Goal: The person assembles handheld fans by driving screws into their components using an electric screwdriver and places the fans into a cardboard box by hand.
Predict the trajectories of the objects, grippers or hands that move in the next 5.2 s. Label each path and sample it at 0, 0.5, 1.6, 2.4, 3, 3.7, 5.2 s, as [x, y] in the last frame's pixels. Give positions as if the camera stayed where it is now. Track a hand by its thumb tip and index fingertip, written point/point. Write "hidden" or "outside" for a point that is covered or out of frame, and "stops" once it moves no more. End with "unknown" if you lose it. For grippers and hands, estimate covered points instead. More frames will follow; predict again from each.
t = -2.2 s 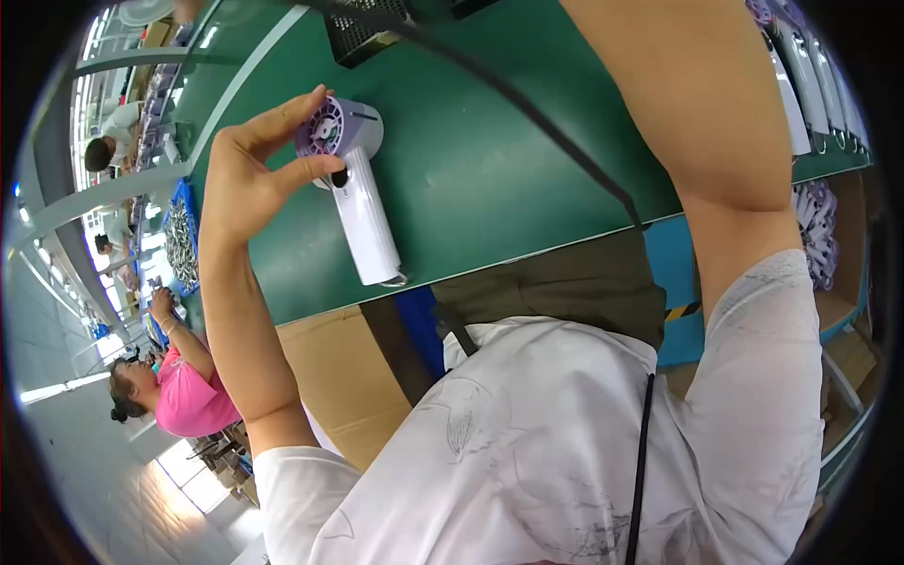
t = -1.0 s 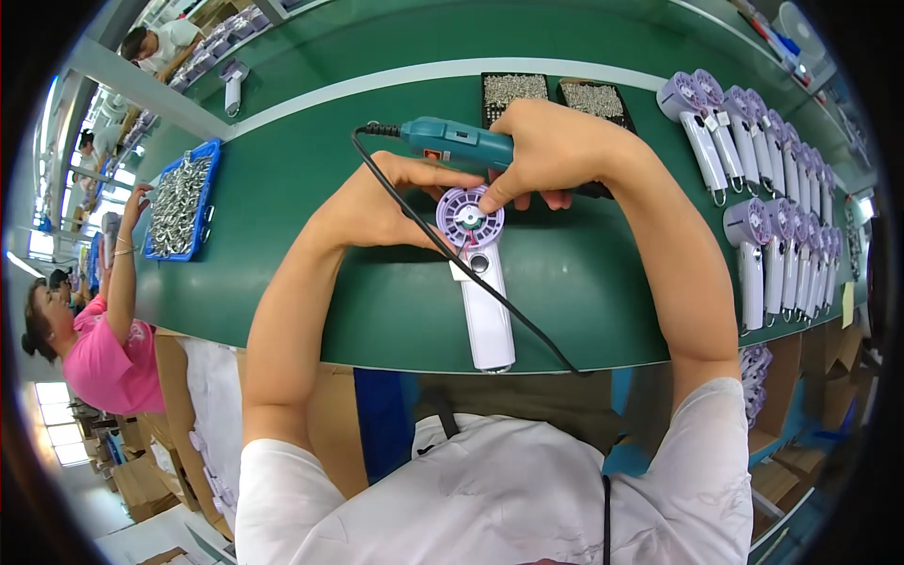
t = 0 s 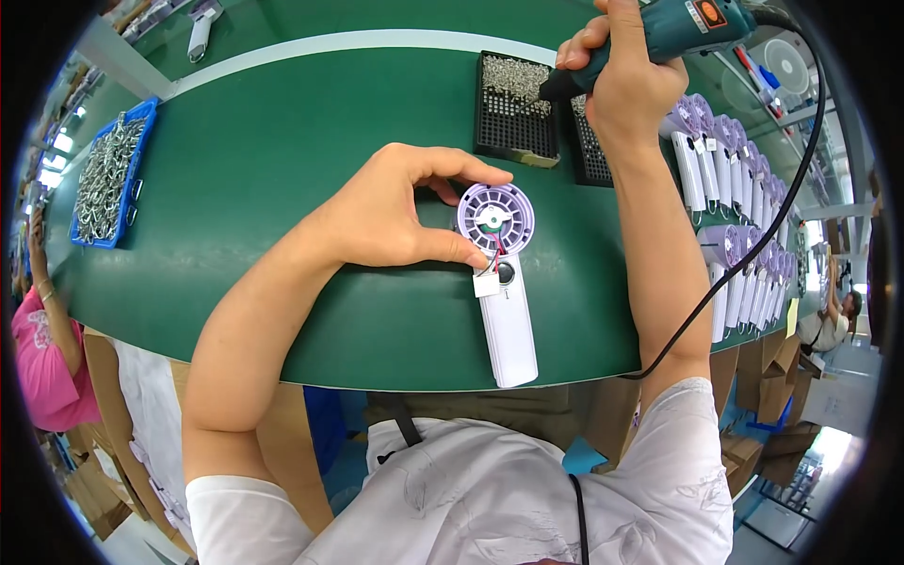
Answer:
teal electric screwdriver: [653, 38] [646, 36] [718, 75] [664, 92] [608, 97] [735, 118] [771, 197]
white and purple handheld fan: [503, 282] [504, 282] [505, 284] [503, 288] [504, 290] [498, 279] [524, 287]
left hand: [474, 264]/[502, 183] [476, 265]/[504, 183] [477, 263]/[504, 179] [477, 267]/[493, 197] [474, 248]/[483, 207] [467, 259]/[499, 177] [498, 267]/[518, 185]
right hand: outside/[601, 6] outside/[587, 7] [764, 31]/[757, 48] [561, 39]/[528, 80] [434, 166]/[452, 160] [699, 69]/[683, 75] [784, 143]/[732, 114]

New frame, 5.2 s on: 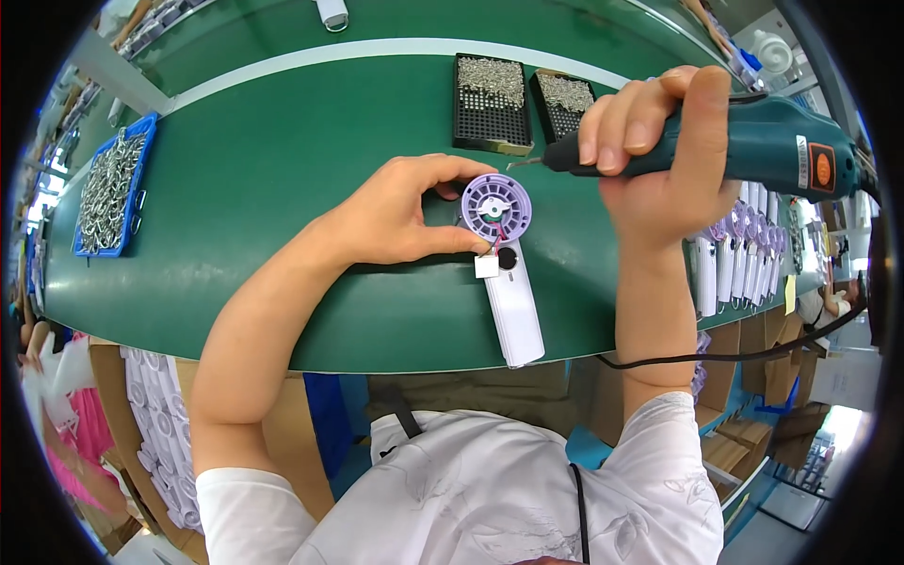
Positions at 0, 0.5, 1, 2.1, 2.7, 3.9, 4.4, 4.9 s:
teal electric screwdriver: [720, 144] [702, 153] [646, 97] [588, 9] [576, 7] [722, 142] [693, 132] [671, 131]
right hand: [727, 92]/[668, 73] [660, 91]/[622, 98] [540, 69]/[528, 84] outside outside/[516, 12] [695, 85]/[660, 86] [623, 93]/[605, 105] [573, 118]/[564, 133]

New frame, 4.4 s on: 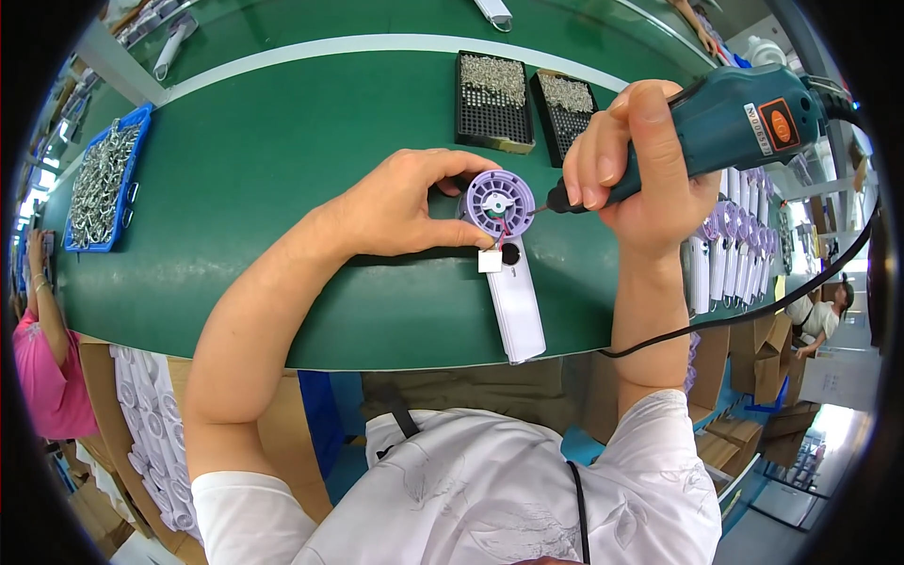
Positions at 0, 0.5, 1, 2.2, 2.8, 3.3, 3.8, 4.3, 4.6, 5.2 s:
teal electric screwdriver: [699, 134] [679, 132] [770, 202] hidden hidden [539, 225] stops
white and purple handheld fan: [510, 266] [506, 260] [515, 241] [378, 155] [602, 185] [679, 245] stops
pair of white and purple fans: [705, 264] [705, 264] [705, 264] [705, 264] [704, 239] [734, 264] [675, 416] [638, 405] [635, 388] [646, 377]
left hand: [484, 247]/[502, 174] [484, 244]/[502, 172] [479, 228]/[488, 160] [365, 134]/[382, 32] [623, 174]/[645, 140] [672, 299]/[711, 295] [659, 320]/[693, 316] [660, 309]/[688, 311] stops
right hand: [636, 94]/[617, 105] [586, 116]/[576, 131] [776, 159]/[707, 103] [635, 336]/[644, 330] [669, 250]/[688, 248] [705, 296]/[708, 291] [643, 431]/[651, 424] [613, 420]/[614, 409] [605, 402]/[604, 388] [595, 378]/[594, 365]

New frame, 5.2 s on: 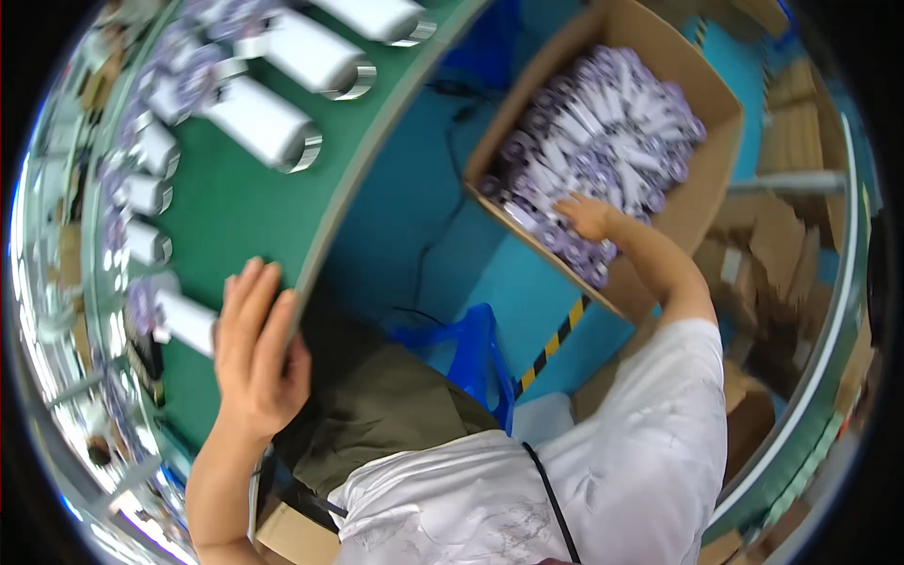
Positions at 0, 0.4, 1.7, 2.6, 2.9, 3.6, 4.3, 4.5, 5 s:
pair of white and purple fans: [278, 82] [278, 82] [642, 240] [621, 246] [620, 245] [599, 259] stops
left hand: [277, 334]/[287, 288] [303, 328]/[308, 285] [344, 185]/[345, 120] [331, 188]/[353, 116] stops
right hand: [573, 229]/[560, 216] [575, 136]/[558, 126] [673, 250]/[663, 241] [627, 238]/[605, 236] [624, 239]/[603, 232] [590, 259]/[584, 236] [582, 270]/[578, 246] [579, 266]/[575, 243] [602, 227]/[603, 213]

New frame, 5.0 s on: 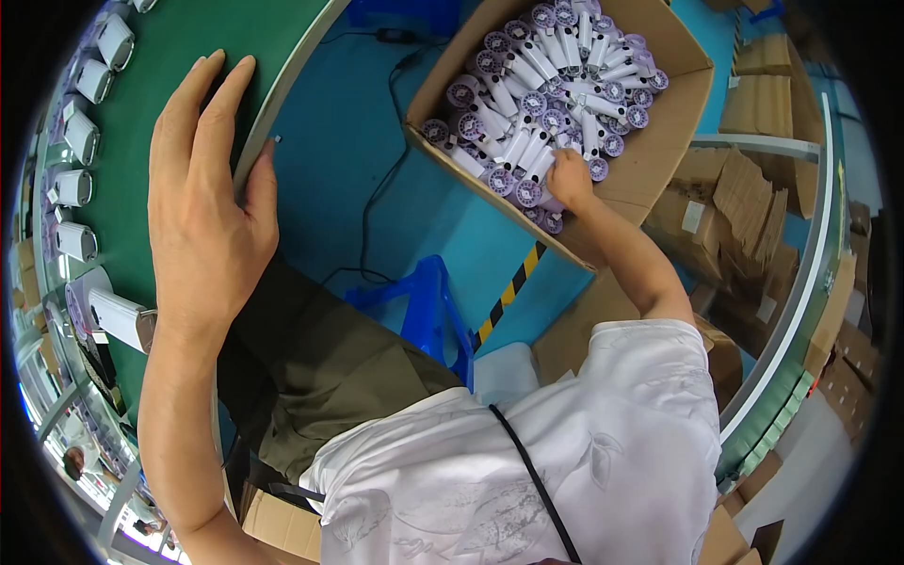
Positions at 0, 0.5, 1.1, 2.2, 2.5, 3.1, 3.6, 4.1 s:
pair of white and purple fans: hidden hidden hidden outside outside outside [524, 137] [464, 139]
left hand: [244, 145]/[254, 59] [242, 143]/[252, 60] [242, 144]/[254, 59] [304, 112]/[288, 42] [335, 102]/[327, 32] [293, 144]/[275, 64] [254, 165]/[272, 62] [252, 173]/[274, 64]
right hand: [552, 170]/[552, 155] [549, 172]/[565, 175] [550, 186]/[562, 181] outside outside outside [540, 167]/[533, 142] [484, 162]/[472, 143]

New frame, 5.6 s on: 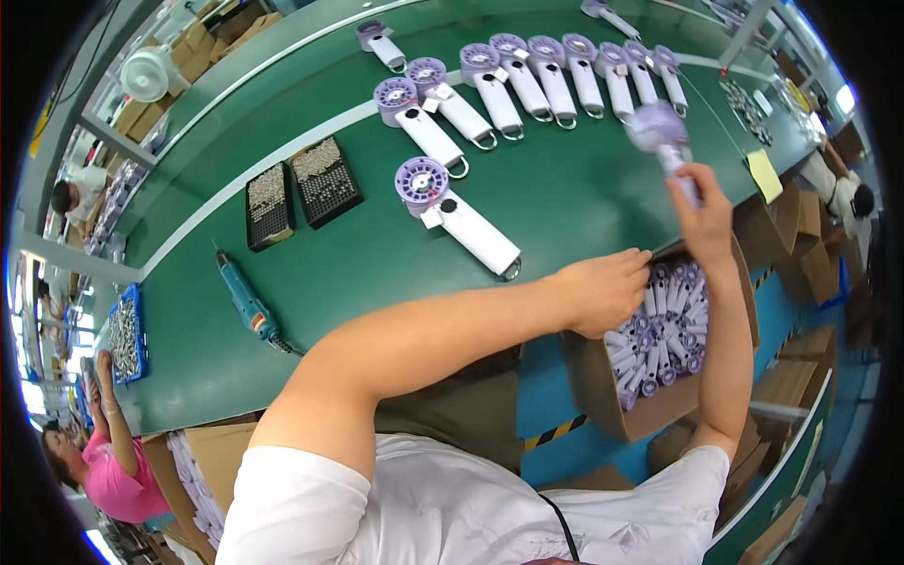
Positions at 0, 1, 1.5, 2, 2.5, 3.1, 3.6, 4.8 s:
white and purple handheld fan: [456, 218] [457, 198] [719, 340] [656, 397] [652, 395] hidden hidden hidden
white and purple handheld fan: [671, 153] [509, 181] [745, 345] [669, 393] [654, 376] hidden hidden hidden
pair of white and purple fans: [655, 76] [655, 76] [655, 76] [655, 76] [655, 76] [655, 76] [655, 76] [755, 323]
left hand: [613, 311]/[632, 282] [488, 370]/[484, 363] [483, 314]/[480, 313] [470, 355]/[491, 335] [521, 333]/[542, 257] [516, 336]/[548, 274] [526, 343]/[552, 277] [582, 306]/[634, 240]
right hand: [670, 183]/[677, 170] [455, 223]/[486, 197] [698, 358]/[724, 345] [666, 405]/[669, 393] [663, 398]/[655, 391] [653, 390]/[651, 375] [734, 191]/[733, 178] [737, 321]/[733, 335]

